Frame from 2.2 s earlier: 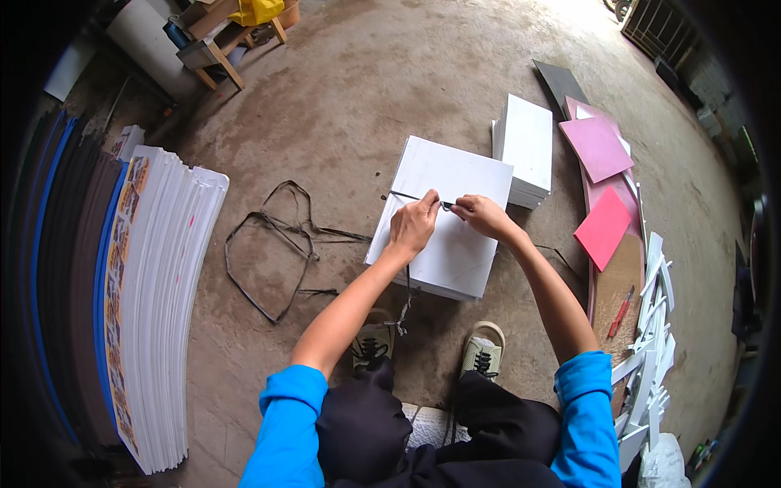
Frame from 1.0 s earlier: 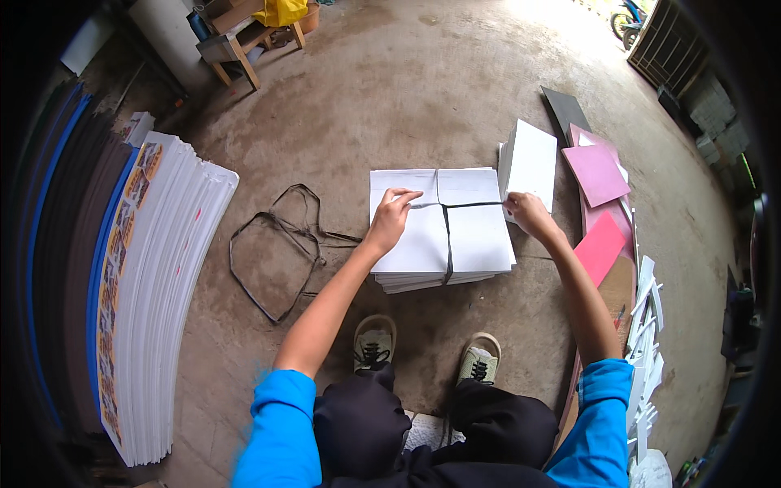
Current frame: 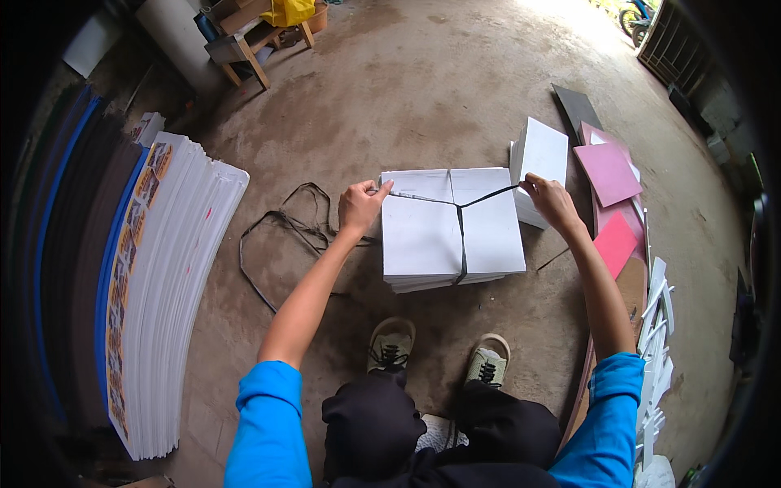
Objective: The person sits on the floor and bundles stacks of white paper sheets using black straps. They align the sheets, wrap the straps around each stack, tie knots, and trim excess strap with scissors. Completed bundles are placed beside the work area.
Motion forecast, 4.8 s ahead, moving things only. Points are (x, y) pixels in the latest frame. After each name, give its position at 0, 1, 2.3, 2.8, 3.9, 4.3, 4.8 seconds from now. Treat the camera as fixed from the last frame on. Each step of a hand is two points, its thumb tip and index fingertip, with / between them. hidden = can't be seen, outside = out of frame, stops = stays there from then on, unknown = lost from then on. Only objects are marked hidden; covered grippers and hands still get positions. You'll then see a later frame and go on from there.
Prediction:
large stack of wide white sheets: (453, 227) (445, 234) (444, 212) (450, 214) (457, 233) stops
black strap: (459, 206) (451, 228) (454, 209) (463, 216) (473, 230) (472, 223) (467, 221)
left hand: (387, 188)/(368, 207) (363, 263)/(365, 262) (376, 260)/(369, 250) (394, 268)/(386, 262) (399, 209)/(395, 231) (403, 207)/(398, 226) (373, 203)/(370, 213)
right hand: (524, 187)/(527, 185) (507, 255)/(501, 253) (523, 247)/(522, 245) (504, 264)/(510, 261) (468, 199)/(480, 209) (424, 208)/(433, 216) (489, 170)/(480, 184)

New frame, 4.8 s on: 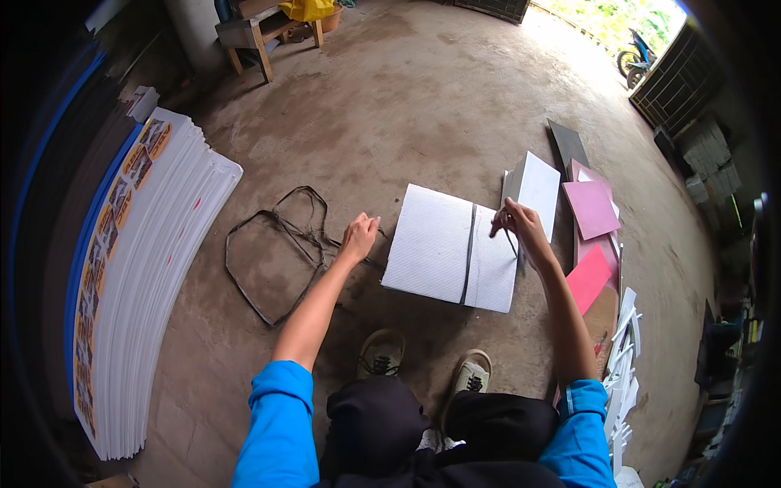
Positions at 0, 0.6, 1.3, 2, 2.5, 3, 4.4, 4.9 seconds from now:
left hand: (377, 218)/(371, 226) (391, 226)/(376, 223) (415, 238)/(388, 218) (431, 238)/(421, 237) (426, 235)/(415, 227) (391, 218)/(396, 219) (407, 220)/(404, 222) (385, 223)/(391, 226)
right hand: (502, 203)/(490, 215) (534, 264)/(533, 262) (498, 252)/(507, 251) (467, 248)/(463, 252) (454, 249)/(463, 245) (469, 236)/(471, 234) (427, 215)/(422, 218) (419, 235)/(413, 232)

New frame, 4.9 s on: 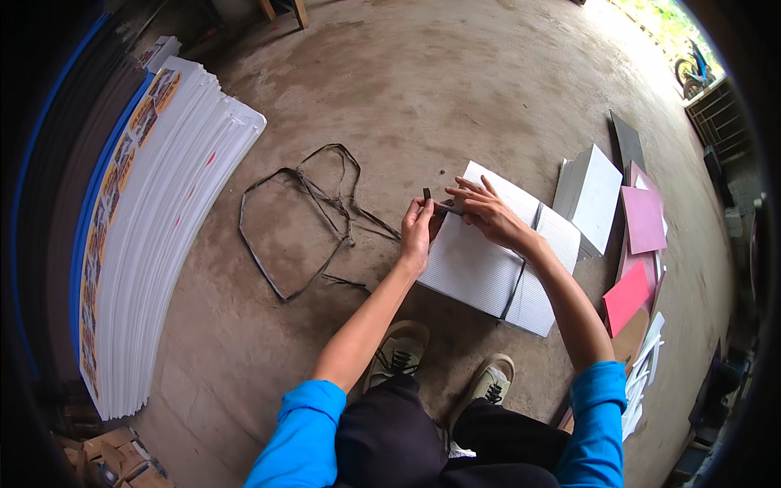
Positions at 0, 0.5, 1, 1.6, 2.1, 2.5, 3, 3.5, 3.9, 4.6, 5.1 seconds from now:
black strap: (527, 254) (531, 253) (530, 249) (526, 242) (528, 246) (528, 243) (529, 240) (530, 244) (531, 237) (528, 245) (524, 257)
left hand: (429, 200)/(435, 204) (432, 211)/(437, 214) (413, 247)/(421, 251) (427, 213)/(427, 215) (430, 200)/(430, 198) (439, 202)/(431, 189) (437, 201)/(438, 198) (445, 207)/(444, 198) (447, 204)/(451, 200) (445, 197)/(447, 198) (441, 187)/(450, 193)
right hand: (467, 221)/(461, 216) (454, 217)/(452, 211) (460, 218)/(455, 209) (456, 213)/(452, 208) (451, 196)/(453, 193) (453, 205)/(443, 196) (453, 207)/(442, 201) (455, 206)/(453, 203) (456, 207)/(466, 189) (459, 220)/(467, 220) (450, 205)/(451, 214)

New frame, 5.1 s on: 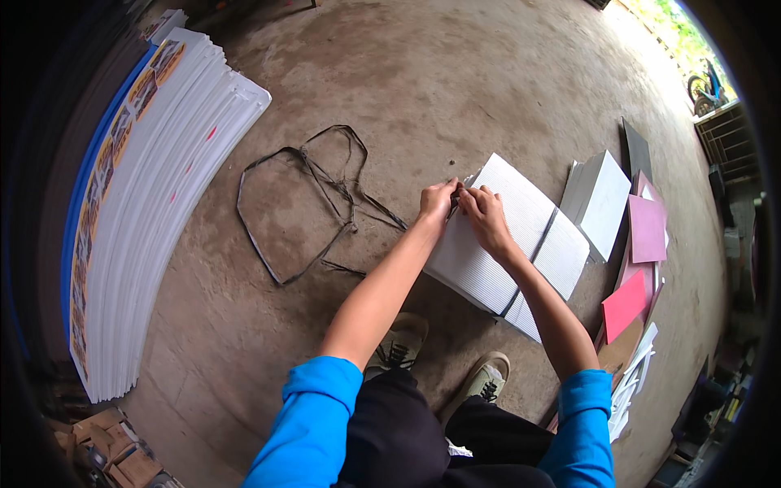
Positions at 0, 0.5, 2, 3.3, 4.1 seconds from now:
black strap: (533, 259) (530, 265) (540, 237) (540, 241) (539, 246)
left hand: (454, 178)/(462, 186) (455, 176)/(461, 183) (461, 195)/(464, 197) (452, 203)/(451, 201) (453, 205)/(451, 198)

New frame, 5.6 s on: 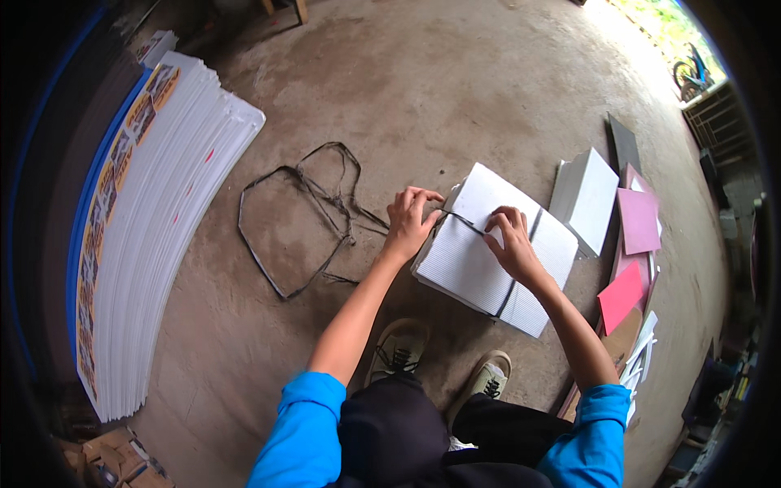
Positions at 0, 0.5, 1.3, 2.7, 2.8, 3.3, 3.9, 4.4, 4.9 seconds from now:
large stack of wide white sheets: (494, 250) (498, 243) (488, 224) (453, 101) stops
black strap: (500, 248) (510, 250) (512, 199) (471, 83) stops
long looped black strap: (305, 195) (305, 195) (305, 195) (305, 195) (316, 212) (317, 219) (399, 294) (483, 300) (455, 269)
left hand: (445, 214)/(441, 197) (495, 244)/(498, 233) (505, 198)/(501, 174) (386, 235)/(383, 211) (363, 258)/(355, 241) (405, 216)/(403, 194) (537, 278)/(530, 267) (488, 258)/(480, 255) (429, 275)/(432, 257)
right hand: (490, 240)/(494, 227) (523, 270)/(528, 255) (511, 196)/(516, 201) (429, 211)/(431, 189) (410, 244)/(413, 230) (498, 195)/(493, 198) (538, 286)/(547, 257) (624, 313)/(622, 314) (504, 318)/(509, 306)

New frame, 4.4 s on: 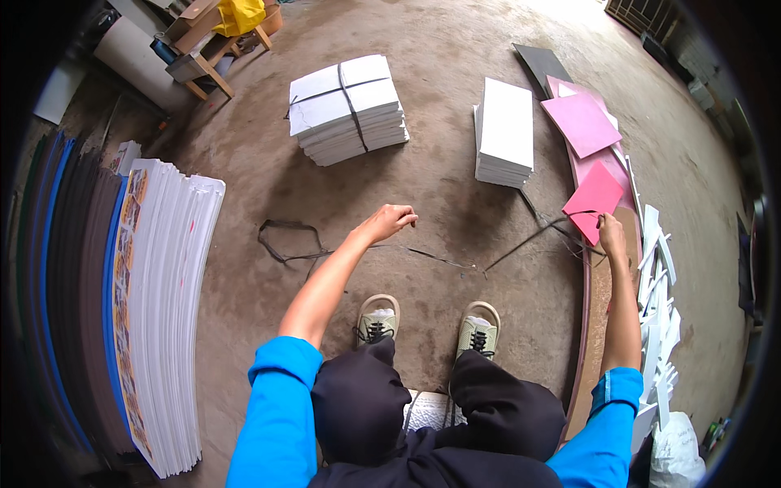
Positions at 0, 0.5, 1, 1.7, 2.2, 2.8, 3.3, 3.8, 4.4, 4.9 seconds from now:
long looped black strap: (409, 250) (408, 241) (403, 225) (418, 230) (347, 242) stops
small stack of narrow white sheets: (505, 132) (505, 132) (505, 132) (505, 132) (512, 131) (520, 136) (476, 166) (482, 155) (476, 163) (498, 216)
left hand: (420, 217)/(416, 219) (392, 257)/(389, 240) (359, 235)/(354, 232) (360, 222)/(364, 207) (474, 136)/(471, 148) (506, 142)/(490, 156) (464, 165)/(442, 151) (464, 181)/(436, 140) (451, 205)/(429, 160) (481, 220)/(468, 196)
right hand: (606, 218)/(606, 220) (483, 273)/(484, 259) (555, 216)/(558, 211) (535, 240)/(545, 231) (488, 133)/(500, 114) (517, 138)/(533, 116) (488, 172)/(509, 162) (488, 178)/(507, 161) (480, 214)/(495, 187) (513, 223)/(537, 216)

